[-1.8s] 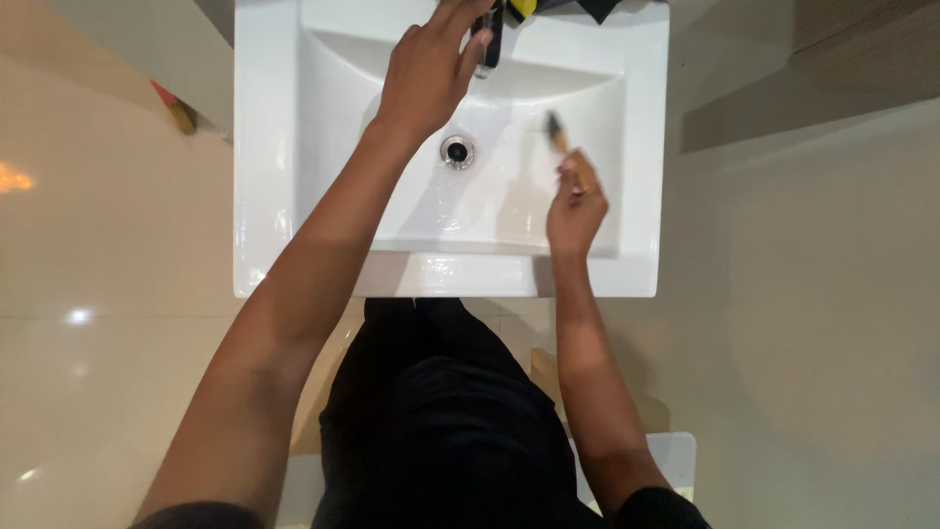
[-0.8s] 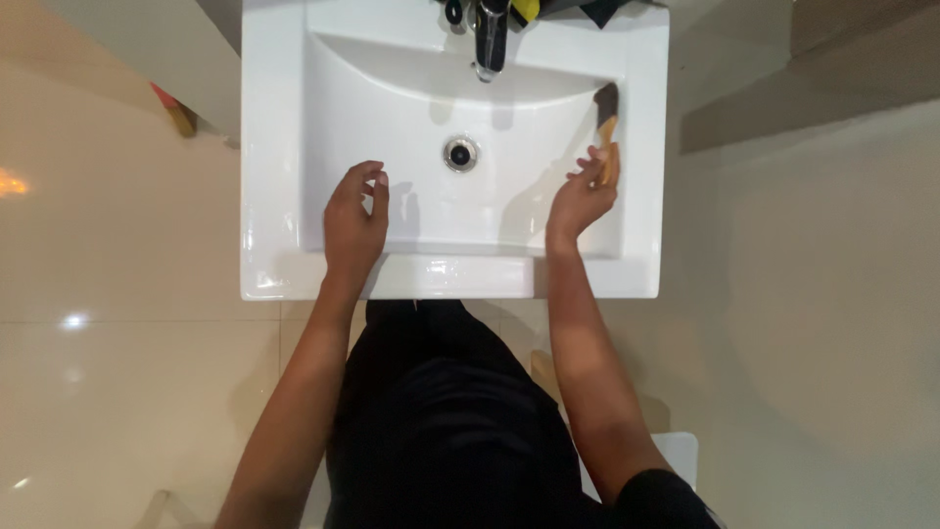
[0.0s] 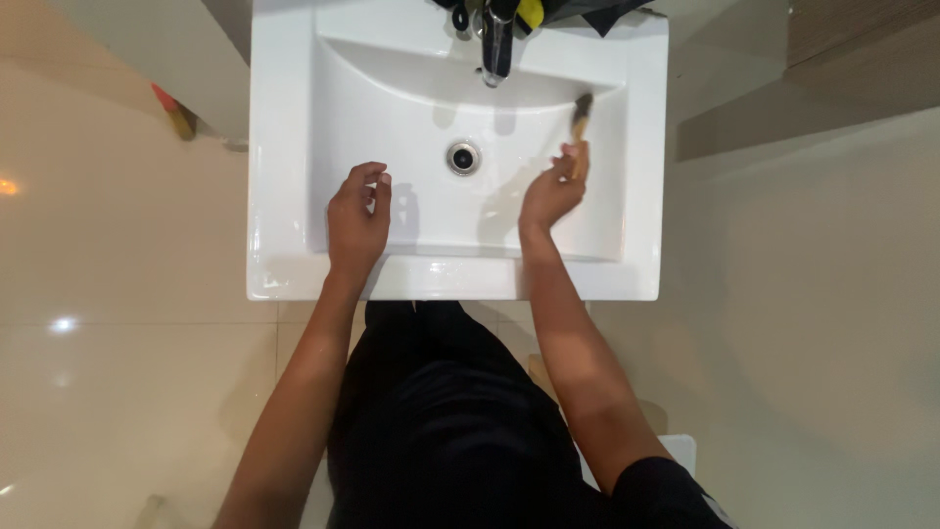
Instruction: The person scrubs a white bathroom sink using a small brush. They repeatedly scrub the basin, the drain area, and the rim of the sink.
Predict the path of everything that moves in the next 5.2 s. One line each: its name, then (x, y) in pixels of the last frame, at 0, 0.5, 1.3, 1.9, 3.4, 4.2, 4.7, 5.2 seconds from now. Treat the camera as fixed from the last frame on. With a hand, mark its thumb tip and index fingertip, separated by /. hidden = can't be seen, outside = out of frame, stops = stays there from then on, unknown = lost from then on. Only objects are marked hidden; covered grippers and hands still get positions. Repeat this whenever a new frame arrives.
small wooden-handled paintbrush: (580, 135) (479, 109) (404, 86) (511, 125) (358, 71) (348, 99) (373, 167) (402, 220)
left hand: (385, 176)/(382, 168) (371, 171)/(368, 162) (356, 171)/(353, 160) (353, 168)/(350, 159) (359, 76)/(370, 60) (353, 100)/(359, 84) (370, 179)/(374, 168) (399, 235)/(394, 215)
right hand: (572, 156)/(581, 138) (490, 126)/(492, 110) (415, 102)/(413, 83) (526, 135)/(524, 118) (487, 155)/(468, 164) (477, 171)/(462, 182) (484, 186)/(468, 190) (401, 216)/(402, 213)

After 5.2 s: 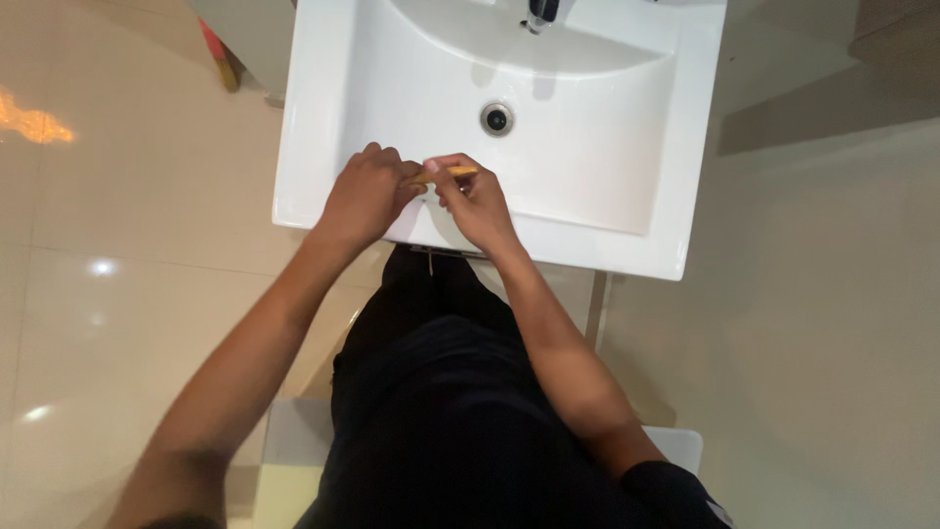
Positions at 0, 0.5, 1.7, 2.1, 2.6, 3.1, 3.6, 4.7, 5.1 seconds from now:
small wooden-handled paintbrush: (429, 176) (618, 258) (614, 256) (517, 242) (691, 271) (522, 230) (714, 272) (708, 256) (610, 246)
left hand: (424, 191)/(421, 171) (415, 208)/(407, 187) (410, 187)/(418, 198) (403, 185)/(423, 198) (407, 185)/(419, 200) (403, 185)/(418, 199) (409, 183)/(415, 198) stops
right hand: (427, 171)/(429, 170) (666, 262)/(646, 268) (632, 247)/(610, 253) (560, 238)/(544, 242) (701, 258)/(681, 271) (519, 224)/(512, 223) (708, 259)/(707, 254) (699, 240)/(692, 234) (599, 237)/(590, 230)

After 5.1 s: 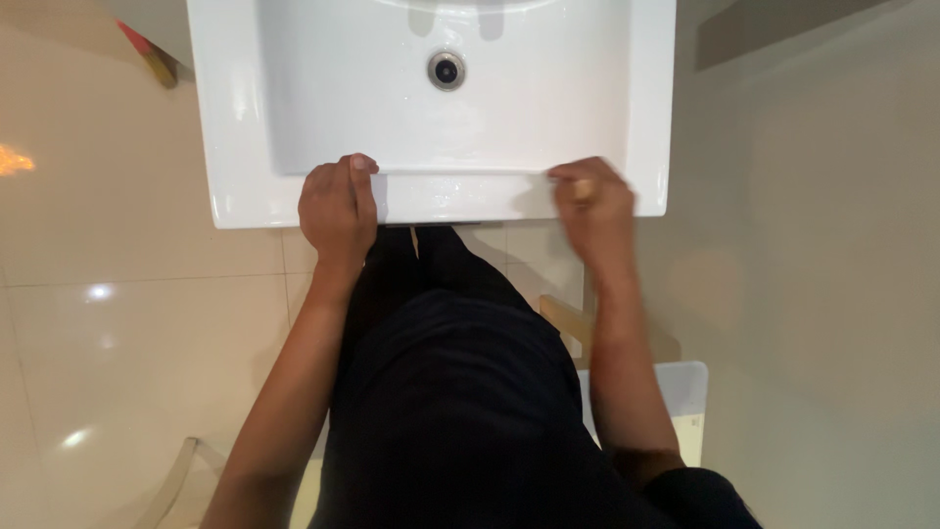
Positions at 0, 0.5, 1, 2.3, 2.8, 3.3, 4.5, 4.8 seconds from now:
small wooden-handled paintbrush: (577, 190) (447, 163) (391, 186) (356, 198) (181, 161) (185, 36) (652, 209) (485, 203)
left hand: (357, 157)/(370, 173) (428, 211)/(412, 169) (425, 181)/(418, 168) (374, 186)/(369, 184) (210, 149)/(202, 148) (207, 36)/(198, 36) (373, 156)/(370, 166) (366, 155)/(367, 176)
right hand: (565, 181)/(554, 176) (421, 164)/(428, 157) (465, 152)/(456, 143) (520, 129)/(503, 143) (502, 131)/(488, 147) (477, 160)/(467, 172) (659, 204)/(653, 206) (492, 200)/(484, 199)

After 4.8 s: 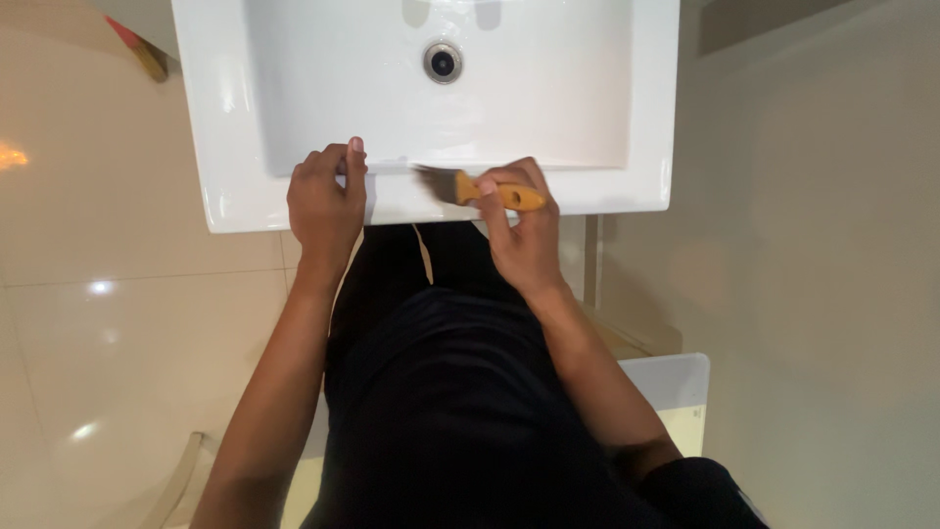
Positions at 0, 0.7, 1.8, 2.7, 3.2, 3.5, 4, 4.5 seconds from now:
small wooden-handled paintbrush: (479, 190) (588, 188) (550, 198) (539, 196) (629, 188) (512, 186) (666, 139) (608, 125)
left hand: (358, 143)/(360, 165) (354, 138)/(361, 162) (460, 149)/(451, 161) (441, 138)/(450, 159) (443, 142)/(449, 162) (422, 137)/(444, 139) (440, 148)/(450, 158) (351, 137)/(359, 139)
right hand: (486, 187)/(478, 186) (592, 182)/(583, 194) (570, 207)/(556, 206) (553, 191)/(544, 195) (633, 177)/(620, 187) (532, 180)/(517, 183) (677, 128)/(673, 130) (607, 115)/(612, 114)

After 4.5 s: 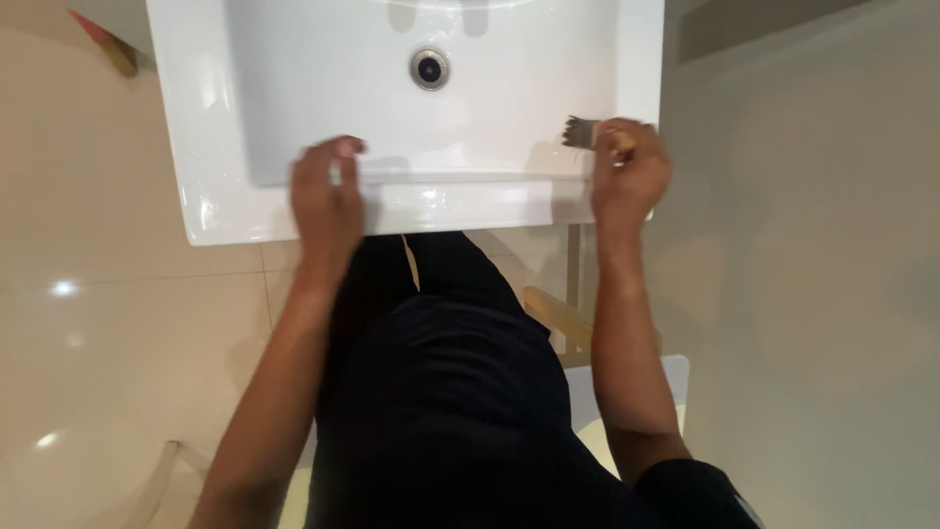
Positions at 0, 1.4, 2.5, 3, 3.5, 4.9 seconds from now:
small wooden-handled paintbrush: (602, 137) (358, 151) (333, 104) (542, 99) (357, 105) (444, 139)
left hand: (348, 147)/(356, 148) (195, 151)/(209, 113) (215, 134)/(223, 108) (219, 130)/(224, 109) (233, 128)/(235, 109) (230, 131)/(241, 116)
right hand: (601, 127)/(606, 126) (347, 137)/(352, 147) (343, 102)/(337, 107) (544, 89)/(532, 91) (374, 106)/(367, 108) (462, 124)/(460, 134)

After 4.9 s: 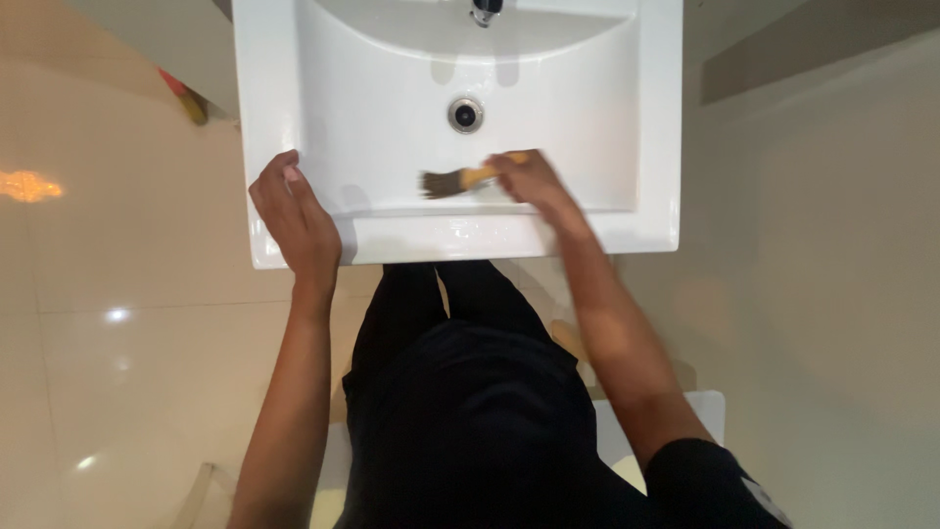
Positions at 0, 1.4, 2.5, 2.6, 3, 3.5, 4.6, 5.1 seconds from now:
small wooden-handled paintbrush: (474, 175) (617, 126) (608, 113) (624, 98) (408, 142) (634, 81) (620, 72) (548, 76)
left hand: (291, 169)/(299, 155) (292, 137)/(291, 136) (303, 131)/(294, 132) (308, 133)/(294, 131) (310, 135)/(298, 132) (318, 136)/(304, 128) (325, 87)/(287, 44) (326, 88)/(293, 48)
right hand: (492, 162)/(489, 171) (613, 132)/(615, 135) (619, 106)/(623, 102) (620, 107)/(618, 93) (405, 149)/(402, 147) (630, 99)/(619, 88) (608, 86)/(621, 70) (551, 83)/(549, 71)

